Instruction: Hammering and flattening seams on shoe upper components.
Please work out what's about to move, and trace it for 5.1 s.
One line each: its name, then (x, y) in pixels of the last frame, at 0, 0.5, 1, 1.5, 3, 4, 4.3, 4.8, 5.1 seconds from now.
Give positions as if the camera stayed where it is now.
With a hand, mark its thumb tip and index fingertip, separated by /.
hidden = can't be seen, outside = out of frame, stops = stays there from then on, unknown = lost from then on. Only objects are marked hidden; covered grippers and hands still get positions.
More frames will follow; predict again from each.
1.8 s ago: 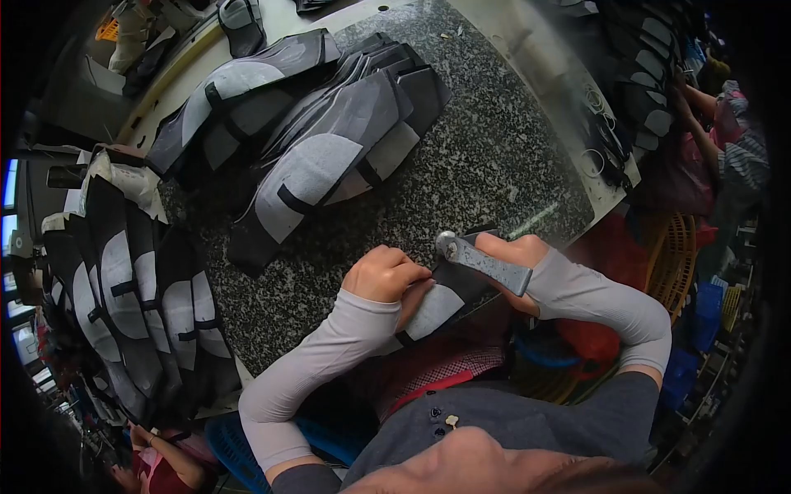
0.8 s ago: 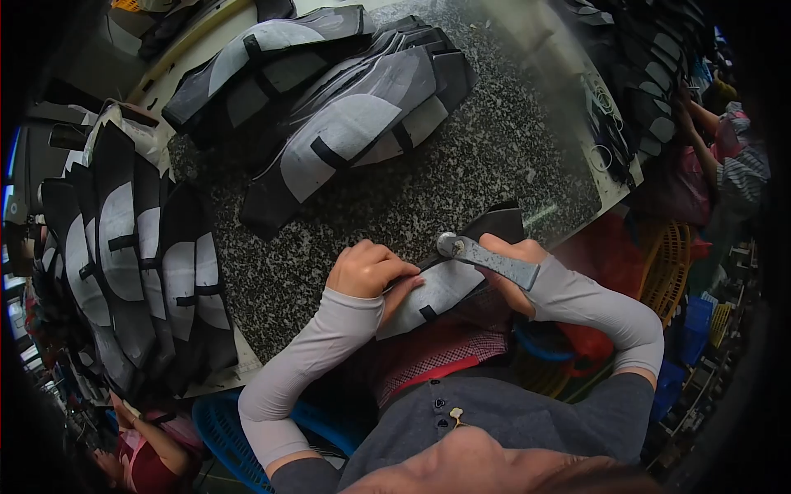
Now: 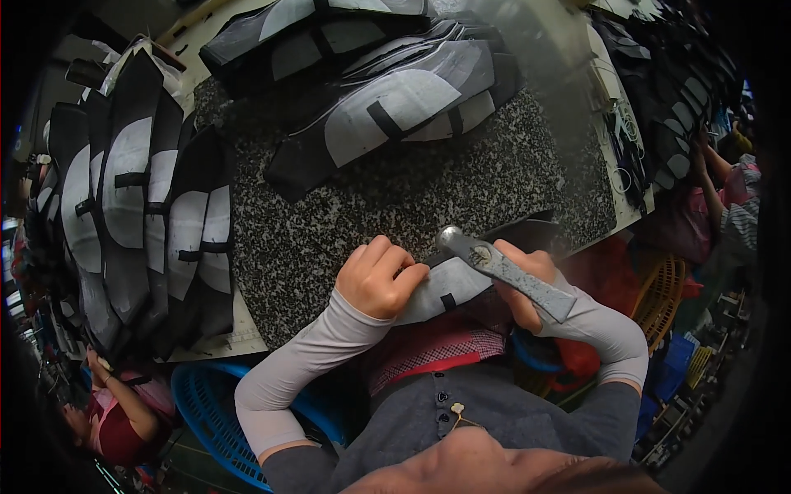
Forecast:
metal hammer with wooden handle: (504, 270) (463, 286) (466, 272) (499, 261) (484, 278) (464, 284) (456, 281) (467, 230) (659, 129)
black and grey shoe upper: (442, 289) (437, 296) (436, 292) (495, 249) (487, 250) (487, 249) (488, 249) (470, 280) (185, 130)
left hand: (416, 279)/(420, 268) (398, 288)/(405, 276) (387, 296)/(380, 293) (437, 264)/(430, 260) (396, 284)/(399, 274) (394, 294)/(395, 282) (433, 317)/(428, 307) (429, 308)/(463, 290) (208, 313)/(184, 296)
right hand: (484, 285)/(489, 272) (466, 291)/(468, 283) (454, 286)/(459, 269) (498, 273)/(503, 263) (468, 289)/(473, 275) (450, 298)/(453, 282) (446, 304)/(446, 282) (460, 257)/(455, 255) (663, 155)/(625, 156)

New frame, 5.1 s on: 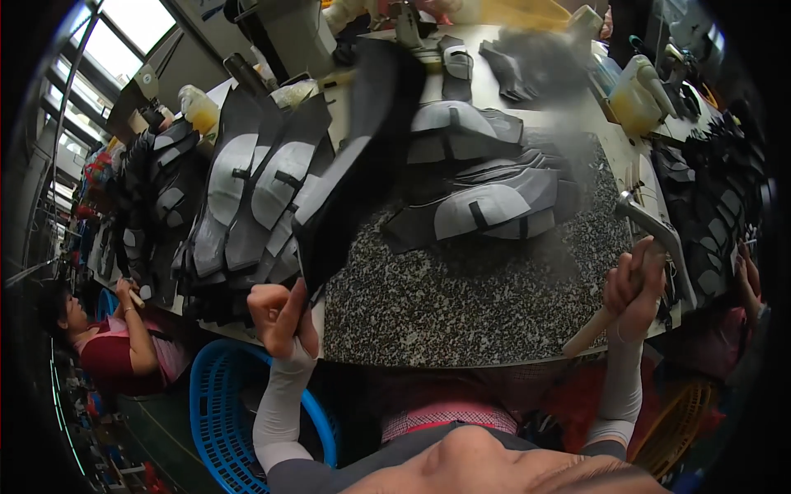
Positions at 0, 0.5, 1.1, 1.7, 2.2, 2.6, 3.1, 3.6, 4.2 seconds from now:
metal hammer with wooden handle: (659, 235) (588, 188) (577, 190) (570, 334) (583, 319) (556, 337) (550, 335) (544, 336) (524, 351)
black and grey shoe upper: (346, 173) (324, 235) stops
black and grey shoe upper: (480, 210) (504, 202) (424, 151) (488, 343) (478, 345) (478, 347) (484, 350) (481, 354) (486, 357)
left hand: (306, 300)/(305, 275) (485, 206)/(482, 186) (381, 132)/(383, 126) (522, 312)/(524, 306) (516, 315)/(527, 311) (514, 316)/(522, 308) (516, 321)/(518, 317) (495, 331)/(504, 324) (493, 334)/(497, 327)
right hand: (661, 254)/(632, 259) (583, 193)/(571, 211) (570, 196)/(570, 206) (563, 339)/(558, 335) (571, 324)/(573, 319) (550, 348)/(558, 339) (549, 348)/(553, 333) (543, 346)/(548, 334) (529, 369)/(534, 343)

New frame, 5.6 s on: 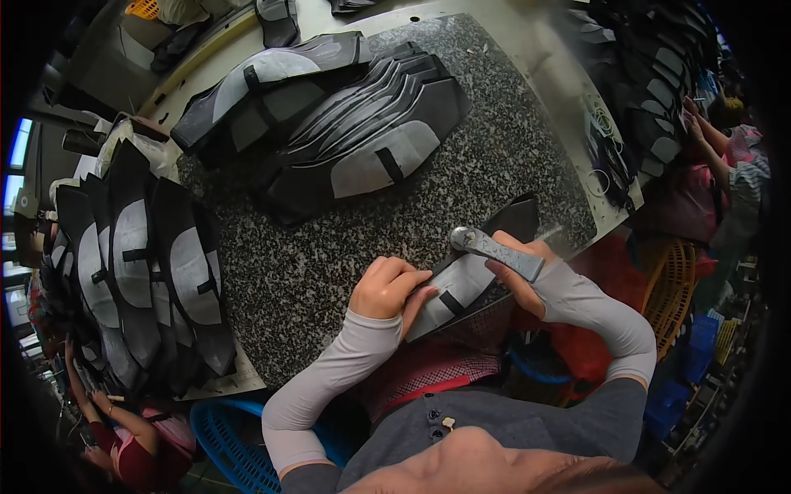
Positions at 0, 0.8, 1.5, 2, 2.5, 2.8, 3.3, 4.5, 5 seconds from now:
metal hammer with wooden handle: (497, 252) (493, 289) (454, 317) (459, 307) (435, 322) (434, 329) (427, 324) (412, 337) (419, 333)
black and grey shoe upper: (450, 293) (435, 301) (431, 303) (420, 309) (409, 314) (404, 314) (402, 310) (387, 316) (411, 302)
left hand: (431, 293)/(426, 275) (414, 302)/(414, 293) (399, 311)/(394, 306) (386, 315)/(386, 309) (371, 326)/(376, 314) (369, 325)/(364, 319) (361, 332)/(359, 326) (361, 334)/(355, 333) (401, 357)/(400, 341)
right hand: (492, 267)/(494, 260) (472, 303)/(477, 290) (449, 322)/(452, 310) (440, 321)/(442, 304) (433, 336)/(436, 324) (430, 344)/(432, 326) (420, 341)/(424, 327) (410, 347)/(412, 335) (405, 354)/(404, 330)

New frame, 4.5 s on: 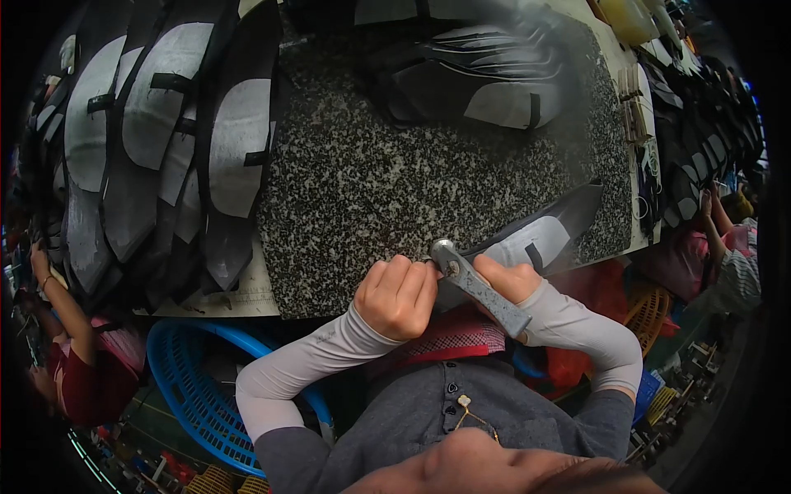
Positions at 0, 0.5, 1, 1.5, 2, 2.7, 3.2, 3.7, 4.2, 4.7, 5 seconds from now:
metal hammer with wooden handle: (480, 288) (497, 283) (678, 241) (521, 315) (509, 315) (627, 211) (537, 38) (527, 45) (599, 243) (587, 235) (583, 232)
black and grey shoe upper: (525, 249) (530, 245) (522, 156) (221, 106) (222, 99) stops
black and grey shoe upper: (510, 105) (510, 105) (510, 105) (510, 105) (510, 105) (503, 87) (530, 130) (356, 206) (485, 265) stops
left hand: (426, 272)/(422, 269) (455, 307)/(461, 290) (312, 222)/(328, 171) (252, 184)/(248, 144) (395, 184)/(430, 151) (524, 100)/(514, 73) (537, 124)/(538, 116) (352, 152)/(351, 125) (524, 218)/(530, 206) (527, 211)/(540, 204) (522, 212)/(537, 206)
right hand: (474, 298)/(480, 285) (474, 303)/(483, 277) (674, 271)/(652, 264) (508, 321)/(526, 309) (499, 324)/(513, 313) (608, 204)/(603, 200) (523, 70)/(536, 53) (533, 74)/(540, 61) (586, 259)/(592, 246) (582, 247)/(582, 244) (579, 245)/(584, 233)

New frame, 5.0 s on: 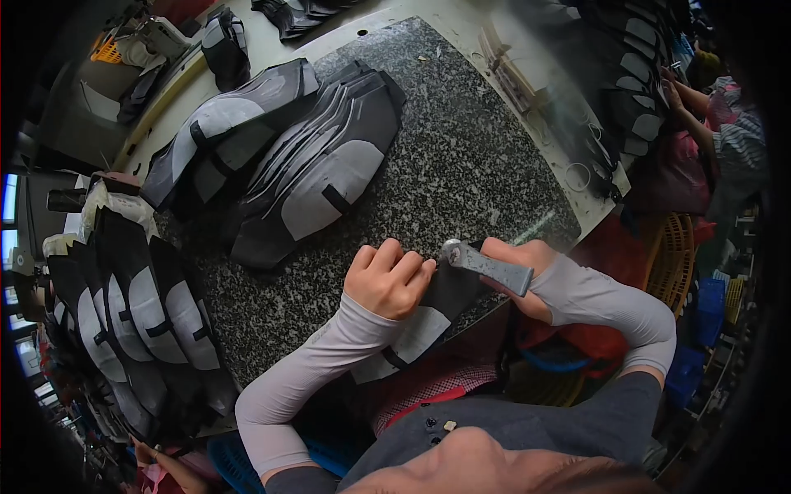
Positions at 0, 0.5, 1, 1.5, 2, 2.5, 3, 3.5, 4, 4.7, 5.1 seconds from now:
metal hammer with wooden handle: (487, 266) (486, 277) (479, 279) (476, 272) (474, 306) (461, 311) (467, 305) (441, 341) (435, 333) (433, 336) (445, 298)
black and grey shoe upper: (402, 343) (405, 346) (412, 345) (418, 341) (422, 338) (424, 338) (414, 343) (410, 350) (401, 357) (407, 356) (433, 309)
left hand: (418, 273)/(427, 263) (423, 286)/(426, 275) (420, 287)/(426, 279) (416, 307)/(419, 296) (410, 315)/(409, 307) (400, 326)/(405, 318) (394, 342)/(387, 334) (387, 342)/(381, 337) (377, 360)/(365, 352) (369, 367)/(367, 362) (390, 335)/(381, 328)
right hand: (485, 283)/(491, 265) (482, 287)/(481, 278) (478, 292)/(483, 279) (478, 286)/(478, 275) (472, 326)/(467, 300) (459, 323)/(462, 309) (454, 317)/(460, 308) (438, 348)/(443, 337) (428, 352)/(429, 338) (432, 358)/(425, 340) (443, 321)/(447, 305)

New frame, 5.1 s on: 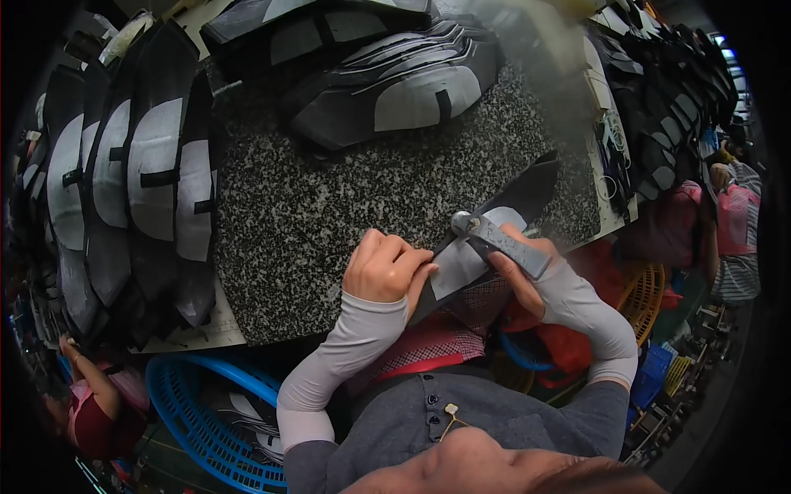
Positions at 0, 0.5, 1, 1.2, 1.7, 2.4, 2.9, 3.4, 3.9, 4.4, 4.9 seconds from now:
metal hammer with wooden handle: (499, 241) (488, 278) (493, 270) (461, 299) (474, 278) (450, 290) (438, 299) (436, 307) (473, 243) (606, 154) (486, 27)
black and grey shoe upper: (477, 252) (477, 253) (469, 255) (473, 254) (464, 258) (461, 254) (460, 255) (460, 259) (459, 258) (94, 180) (105, 172)
left hand: (426, 268)/(422, 257) (420, 275)/(417, 267) (407, 285)/(409, 272) (396, 290)/(397, 277) (383, 297)/(386, 282) (380, 302)/(372, 293) (379, 303)/(378, 295) (381, 313)/(378, 304) (422, 300)/(440, 278) (123, 255)/(110, 231) (458, 79)/(435, 59)
right hand: (493, 261)/(496, 250) (479, 296)/(481, 278) (471, 295)/(471, 281) (458, 310)/(455, 292) (456, 295)/(450, 275) (438, 305)/(443, 296) (436, 309)/(439, 296) (434, 322)/(432, 300) (464, 265)/(466, 255) (599, 169)/(577, 179) (465, 36)/(474, 41)

